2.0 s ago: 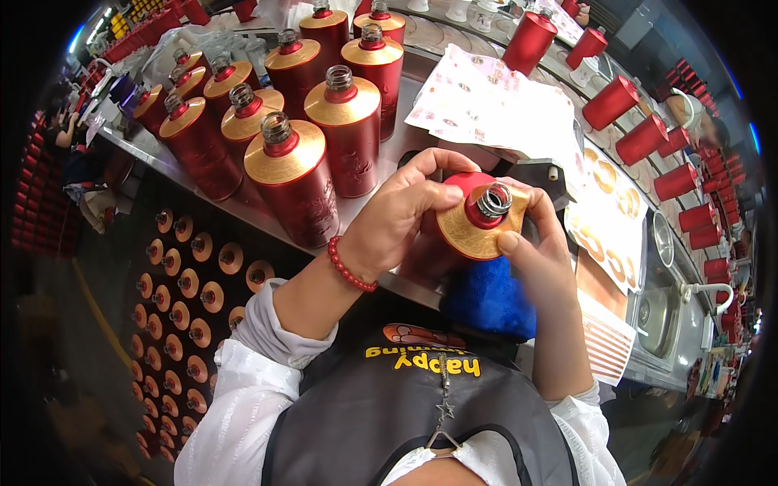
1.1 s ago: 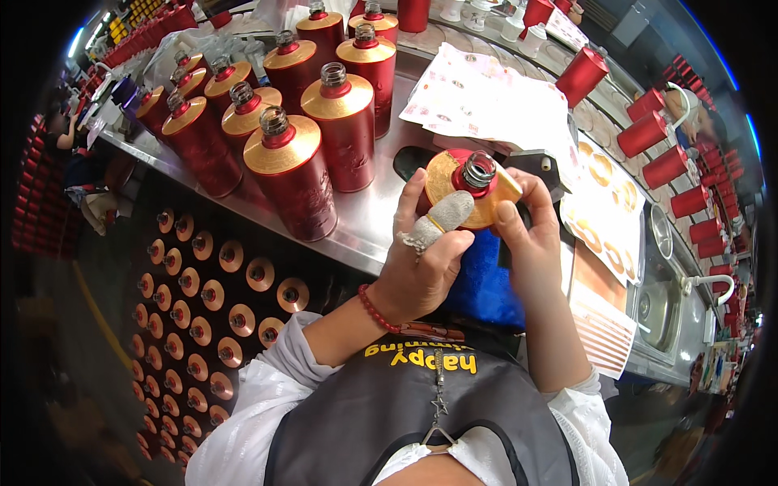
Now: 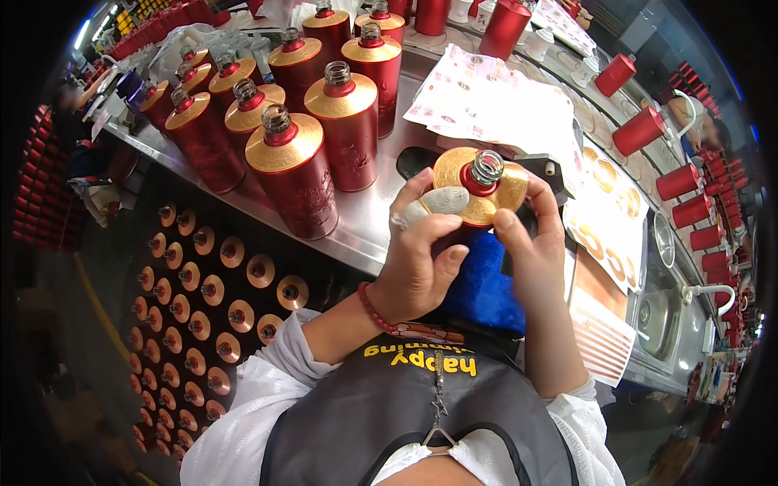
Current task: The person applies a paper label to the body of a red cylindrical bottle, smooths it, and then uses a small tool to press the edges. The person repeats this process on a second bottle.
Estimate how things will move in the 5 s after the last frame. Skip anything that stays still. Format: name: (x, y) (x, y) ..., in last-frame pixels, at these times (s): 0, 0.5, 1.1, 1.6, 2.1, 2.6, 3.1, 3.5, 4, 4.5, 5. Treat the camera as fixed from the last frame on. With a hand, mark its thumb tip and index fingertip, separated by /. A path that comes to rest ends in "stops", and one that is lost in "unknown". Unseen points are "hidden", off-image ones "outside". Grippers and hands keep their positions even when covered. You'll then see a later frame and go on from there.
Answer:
red bottle with gold shoulder: (474, 198) (473, 196) (470, 195) (474, 198) (471, 194) (473, 194) (466, 196) (467, 200) (461, 200) (451, 207) (450, 206)
left hand: (469, 247)/(458, 219) (464, 235)/(456, 214) (469, 205)/(442, 158) (455, 210)/(440, 155) (452, 195)/(442, 150) (457, 188)/(441, 143) (451, 190)/(440, 138) (464, 202)/(451, 152) (464, 204)/(455, 152) (426, 191)/(435, 151) (457, 214)/(441, 155)
right hand: (495, 211)/(505, 179) (491, 211)/(505, 188) (496, 200)/(502, 185) (496, 197)/(503, 191) (494, 193)/(502, 179) (497, 185)/(495, 174) (489, 187)/(492, 181) (487, 196)/(496, 191) (503, 169)/(491, 167) (487, 203)/(485, 166) (481, 202)/(480, 164)

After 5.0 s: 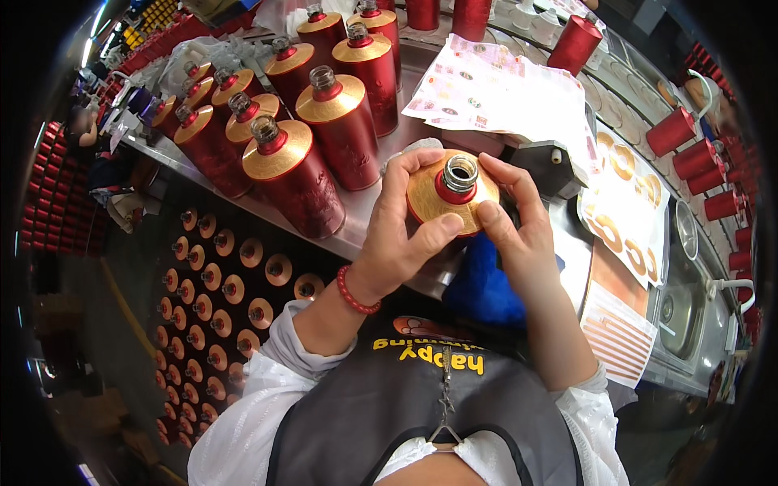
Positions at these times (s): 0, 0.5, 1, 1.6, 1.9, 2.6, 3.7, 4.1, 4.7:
green scraper card: hidden hidden hidden hidden hidden hidden (529, 214) (467, 230) (528, 179)
left hand: (454, 216)/(437, 156) (449, 209)/(439, 156) (427, 188)/(441, 158) (424, 192)/(442, 153) (425, 199)/(446, 156) (450, 215)/(449, 153) (468, 248)/(399, 141) (464, 249)/(421, 146) (462, 247)/(423, 144)
right hand: (481, 202)/(481, 162) (485, 199)/(479, 165) (462, 212)/(480, 160) (474, 201)/(484, 162) (465, 209)/(485, 162) (470, 214)/(487, 163) (521, 212)/(528, 200) (481, 256)/(477, 240) (520, 162)/(527, 141)

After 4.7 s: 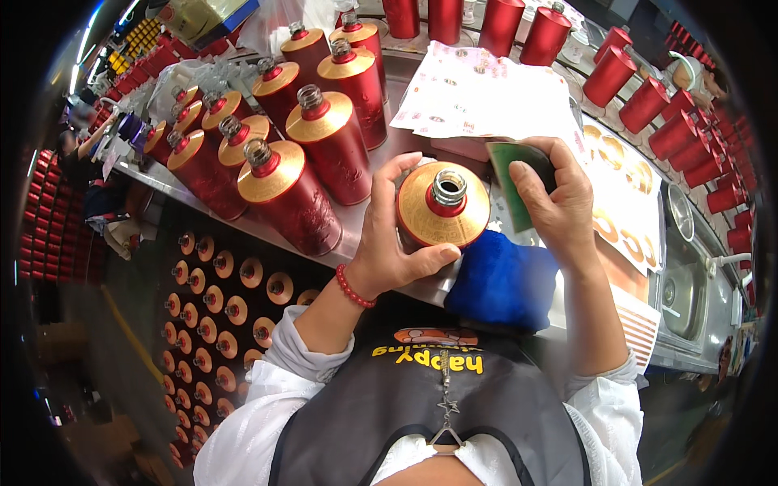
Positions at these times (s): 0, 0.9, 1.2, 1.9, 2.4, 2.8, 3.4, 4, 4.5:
green scraper card: (519, 180) (480, 158) (491, 150) (476, 154) (485, 141) (468, 154) (482, 138) (471, 154) (475, 143)
left hand: (460, 252)/(414, 154) (465, 250)/(422, 154) (461, 253)/(434, 164) (467, 252)/(421, 158) (464, 251)/(438, 163) (447, 249)/(433, 159) (459, 249)/(444, 168) (456, 240)/(436, 162) (440, 238)/(445, 163)
right hand: (510, 164)/(515, 142) (476, 150)/(480, 125) (486, 141)/(487, 117) (469, 146)/(476, 125) (475, 129)/(480, 106) (459, 148)/(461, 125) (473, 131)/(475, 111) (464, 152)/(462, 130) (465, 138)/(464, 119)

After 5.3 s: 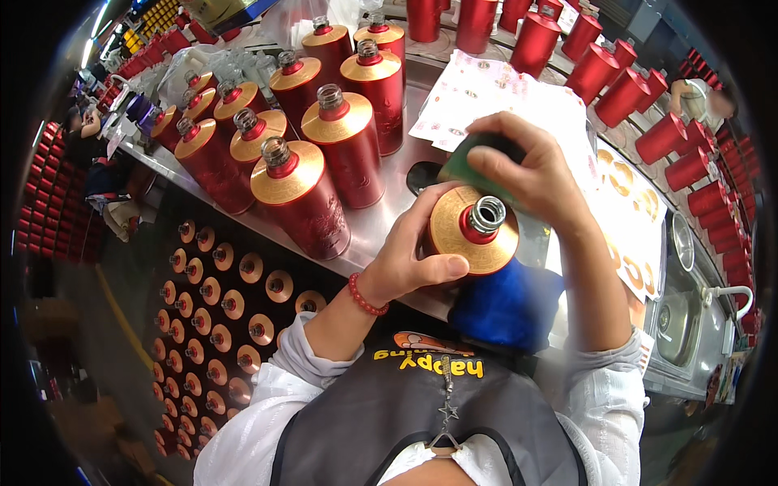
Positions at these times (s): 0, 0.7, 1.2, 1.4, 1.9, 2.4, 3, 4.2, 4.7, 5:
red bottle with gold shoulder: (470, 236) (469, 240) (472, 238) (471, 240) (467, 247) (466, 240) (468, 237) (528, 277) (546, 257) (541, 258)
green scraper card: (479, 160) (482, 164) (507, 182) (528, 201) (496, 289) (462, 304) (499, 164) hidden hidden hidden
left hand: (468, 263)/(468, 187) (464, 266)/(470, 188) (462, 264)/(463, 184) (464, 268)/(462, 184) (470, 289)/(446, 184) (491, 267)/(430, 199) (491, 287)/(443, 197) (552, 218)/(550, 223) (537, 231)/(509, 189) (523, 253)/(516, 223)
right hand: (474, 159)/(471, 137) (478, 153)/(472, 134) (502, 175)/(505, 157) (521, 204)/(534, 181) (517, 302)/(515, 292) (481, 300)/(474, 287) (491, 157)/(489, 150) (557, 283)/(560, 235) (605, 223)/(593, 192) (523, 71)/(515, 59)

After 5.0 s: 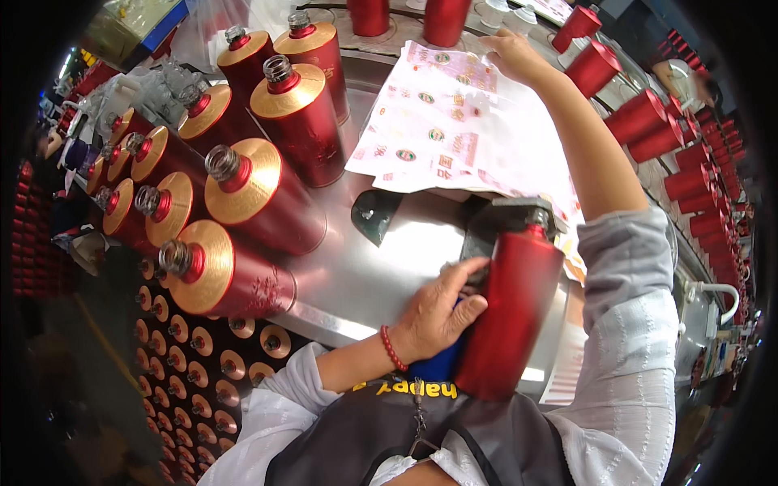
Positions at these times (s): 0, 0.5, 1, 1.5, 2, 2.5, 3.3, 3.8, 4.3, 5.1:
green scraper card: hidden hidden hidden hidden (578, 194) (603, 188) (636, 229) hidden hidden hidden
pink printed label decal: (452, 66) (452, 68) (462, 54) (556, 160) (548, 221) (564, 212) (563, 213) (448, 145) (502, 167) (482, 140)
left hand: (487, 305)/(482, 256) (488, 308)/(479, 259) (481, 293)/(472, 247) (556, 124)/(535, 85) (569, 179)/(578, 167) (542, 159)/(541, 142) (478, 101)/(484, 102) (411, 98)/(424, 100) (486, 124)/(492, 116) (474, 194)/(460, 148)
right hand: (491, 57)/(481, 43) (471, 53)/(481, 52) (475, 33)/(484, 35) (550, 95)/(553, 80) (585, 168)/(526, 133) (582, 187)/(576, 187) (607, 222)/(613, 223) (530, 123)/(537, 120) (559, 108)/(563, 109) (501, 107)/(503, 100)

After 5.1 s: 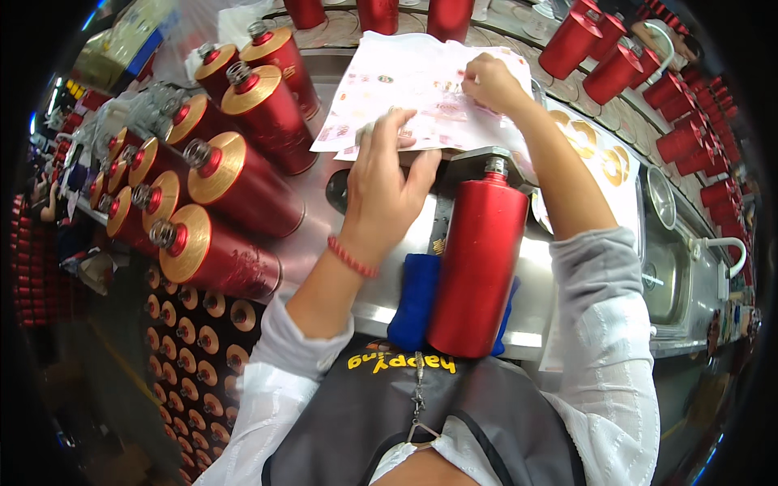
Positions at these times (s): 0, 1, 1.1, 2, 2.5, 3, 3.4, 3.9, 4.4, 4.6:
red bottle with gold shoulder: (478, 264) (468, 251) (471, 253) (475, 264) stops
pink printed label decal: (435, 109) (546, 306) (520, 287) (486, 276) (482, 273) stops
left hand: (428, 158)/(408, 118) (449, 332)/(435, 249) (450, 336)/(437, 250) (459, 337)/(436, 327) (464, 328)/(451, 272) (478, 309)/(485, 240) (478, 286)/(486, 224) (483, 291)/(487, 222) (469, 323)/(480, 259) (468, 320)/(477, 255)
right hand: (461, 79)/(463, 73) (590, 289)/(591, 266) (540, 253)/(549, 243) (517, 221)/(531, 218) (520, 199)/(531, 183) (486, 276)/(499, 226) (483, 277)/(500, 224) (484, 282)/(504, 222) (482, 325)/(501, 254) (475, 318)/(491, 256)

